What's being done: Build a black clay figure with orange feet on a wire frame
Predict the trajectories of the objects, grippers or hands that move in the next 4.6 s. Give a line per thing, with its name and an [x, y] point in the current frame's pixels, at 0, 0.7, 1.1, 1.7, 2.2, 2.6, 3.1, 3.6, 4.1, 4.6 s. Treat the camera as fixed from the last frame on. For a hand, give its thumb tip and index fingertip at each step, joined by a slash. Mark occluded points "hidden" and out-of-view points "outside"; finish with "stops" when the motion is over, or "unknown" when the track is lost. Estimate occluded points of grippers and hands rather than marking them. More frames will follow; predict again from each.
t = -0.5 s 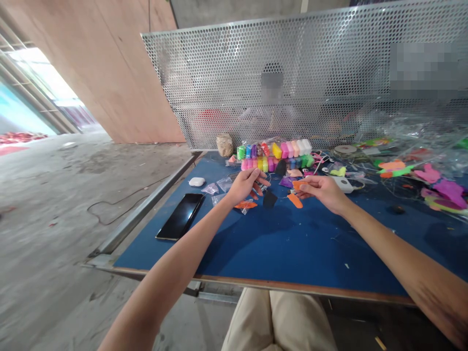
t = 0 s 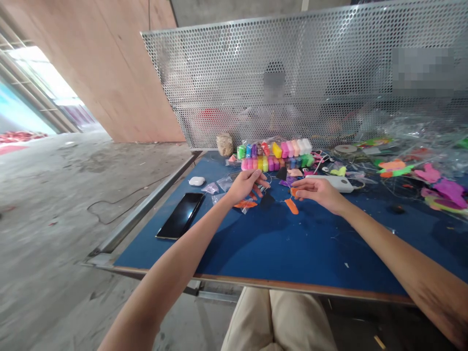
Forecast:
wire figure with black wings and orange feet: [280, 190] [283, 177] [282, 181] [283, 188] [285, 201] [286, 203] [292, 216] [296, 220] stops
small bag of orange clay: [246, 205] [246, 205] [246, 205] [246, 205] [246, 205] [246, 205] [246, 205] [249, 201] [278, 189] [275, 191]
left hand: [262, 170]/[264, 180] [268, 173]/[263, 185] [268, 174]/[264, 186] [273, 180]/[273, 181] [278, 187]/[279, 191] [278, 187]/[280, 194] [254, 192]/[252, 192] [248, 214]/[245, 204] [283, 204]/[271, 184] [283, 205]/[277, 183]
right hand: [296, 195]/[292, 187] [301, 183]/[299, 178] [294, 195]/[293, 189] [301, 182]/[296, 180] [300, 183]/[294, 185] [295, 186]/[294, 193] [294, 200]/[298, 208] [293, 195]/[293, 199] [283, 196]/[281, 178] [287, 191]/[284, 188]

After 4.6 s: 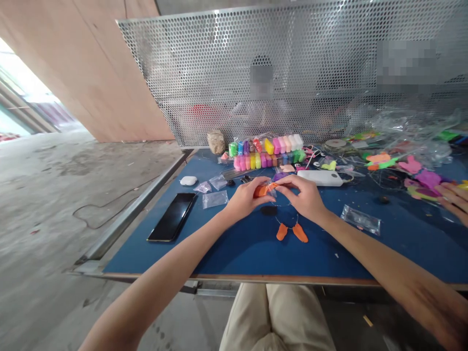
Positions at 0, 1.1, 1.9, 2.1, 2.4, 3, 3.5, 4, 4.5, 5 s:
small bag of orange clay: [265, 190] [268, 194] [270, 199] [269, 199] [265, 195] [267, 196] [265, 192] [269, 195] stops
left hand: [276, 202]/[269, 180] [274, 199]/[271, 195] [277, 208]/[268, 200] [273, 205]/[268, 198] [264, 197]/[268, 195] [271, 203]/[269, 199] [271, 194]/[273, 194] [267, 190]/[268, 190] [265, 188]/[267, 187] [270, 193]/[272, 193]
right hand: [279, 188]/[276, 185] [278, 187]/[278, 188] [276, 197]/[278, 203] [274, 197]/[278, 205] [275, 199]/[278, 206] [283, 191]/[285, 197] [279, 190]/[277, 188] [275, 193]/[275, 194] [280, 188]/[278, 192] [276, 192]/[275, 194]

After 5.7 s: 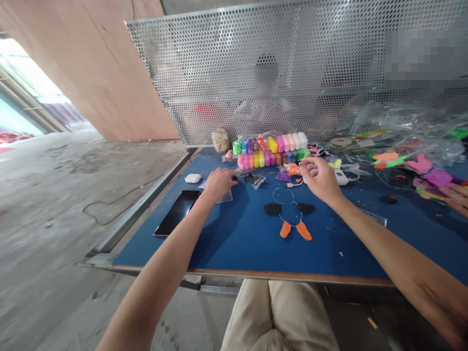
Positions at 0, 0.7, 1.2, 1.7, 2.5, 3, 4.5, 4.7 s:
small bag of black clay: [255, 180] [255, 180] [258, 180] [262, 174] [280, 182] [281, 182] [276, 179] [277, 183]
black clay lump: [234, 178] [264, 183] [298, 187] [304, 181] [305, 183] [302, 184] [299, 187] [299, 186]
left hand: [237, 182]/[237, 178] [275, 189]/[277, 195] [257, 186]/[256, 172] [269, 182]/[260, 178] [279, 193]/[277, 190] [275, 191]/[277, 193] [260, 186]/[273, 178] [260, 189]/[273, 185]
right hand: [302, 169]/[302, 162] [282, 189]/[271, 178] [289, 192]/[295, 198] [292, 181]/[288, 178] [288, 187]/[293, 180] [290, 185]/[290, 182] [285, 184]/[280, 185] [284, 187]/[282, 187]

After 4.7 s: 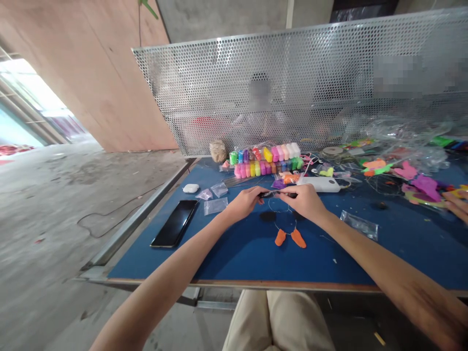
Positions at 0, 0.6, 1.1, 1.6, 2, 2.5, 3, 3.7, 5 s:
small bag of black clay: [268, 193] [271, 196] [270, 201] [273, 204] [271, 204] [276, 204] [272, 201] [268, 198] [244, 192]
black clay lump: [292, 195] [291, 199] [290, 205] [291, 202] [289, 203] [289, 203] [286, 202] [286, 185] [299, 200]
left hand: [256, 198]/[269, 193] [265, 200]/[269, 192] [262, 201]/[270, 199] [268, 207]/[266, 206] [274, 216]/[269, 211] [274, 208]/[267, 216] [272, 210]/[273, 202] [268, 206]/[260, 205] [291, 251]/[300, 233]
right hand: [278, 195]/[277, 196] [276, 200]/[275, 192] [277, 206]/[272, 194] [278, 208]/[276, 199] [279, 207]/[274, 199] [281, 209]/[276, 200] [279, 205]/[274, 198] [287, 189]/[283, 185] [287, 211]/[293, 209]

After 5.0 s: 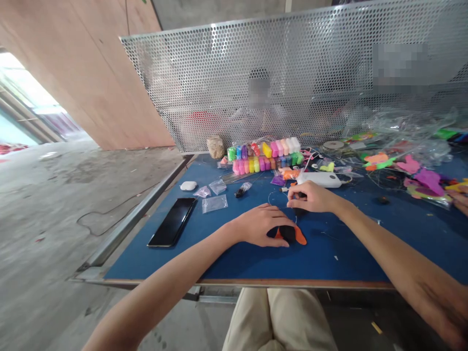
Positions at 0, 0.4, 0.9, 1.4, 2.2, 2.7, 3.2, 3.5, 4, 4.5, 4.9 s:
wire figure with black wings and orange feet: [292, 221] [291, 219] [275, 210] [274, 207] [267, 180] [271, 201] stops
black clay lump: [300, 196] [299, 202] [292, 205] [291, 209] [315, 168] [316, 175] hidden hidden hidden [306, 185] [312, 168]
left hand: [291, 249]/[301, 230] [288, 230]/[291, 216] [275, 212]/[277, 197] [275, 222]/[278, 208] [263, 195]/[273, 181] [280, 219]/[281, 197] [277, 231]/[284, 213] [277, 231]/[283, 215] [280, 229]/[284, 213] [280, 229]/[285, 218] [270, 205]/[273, 203]
right hand: [288, 207]/[293, 205] [292, 209]/[288, 213] [285, 214]/[283, 209] [289, 213]/[283, 215] [318, 164]/[313, 173] [316, 168]/[317, 174] [298, 175]/[293, 184] [286, 215]/[297, 213] [281, 217]/[296, 214] [292, 183]/[311, 193] [307, 173]/[312, 153]

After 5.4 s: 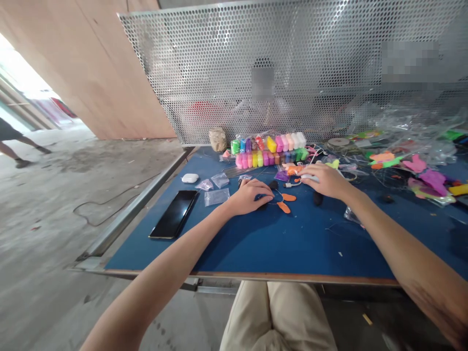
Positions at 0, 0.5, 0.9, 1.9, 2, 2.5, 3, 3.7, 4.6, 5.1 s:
small bag of orange clay: [293, 170] [290, 170] [286, 169] [286, 169] [286, 169] [286, 169] [285, 167] [274, 188] stops
left hand: [272, 198]/[274, 200] [271, 200]/[273, 202] [274, 198]/[275, 200] [275, 192]/[277, 195] [274, 194]/[276, 196] [270, 193]/[273, 195] [267, 191]/[271, 192] [280, 198]/[278, 194] [270, 195]/[273, 193] [271, 195]/[278, 185]
right hand: [302, 180]/[296, 179] [295, 179]/[297, 179] [286, 170]/[282, 163] [322, 143]/[320, 138] [302, 168]/[299, 163] [295, 168]/[295, 170] [294, 170]/[292, 171] [286, 181]/[283, 178] [284, 188]/[284, 184] [283, 189]/[283, 185]

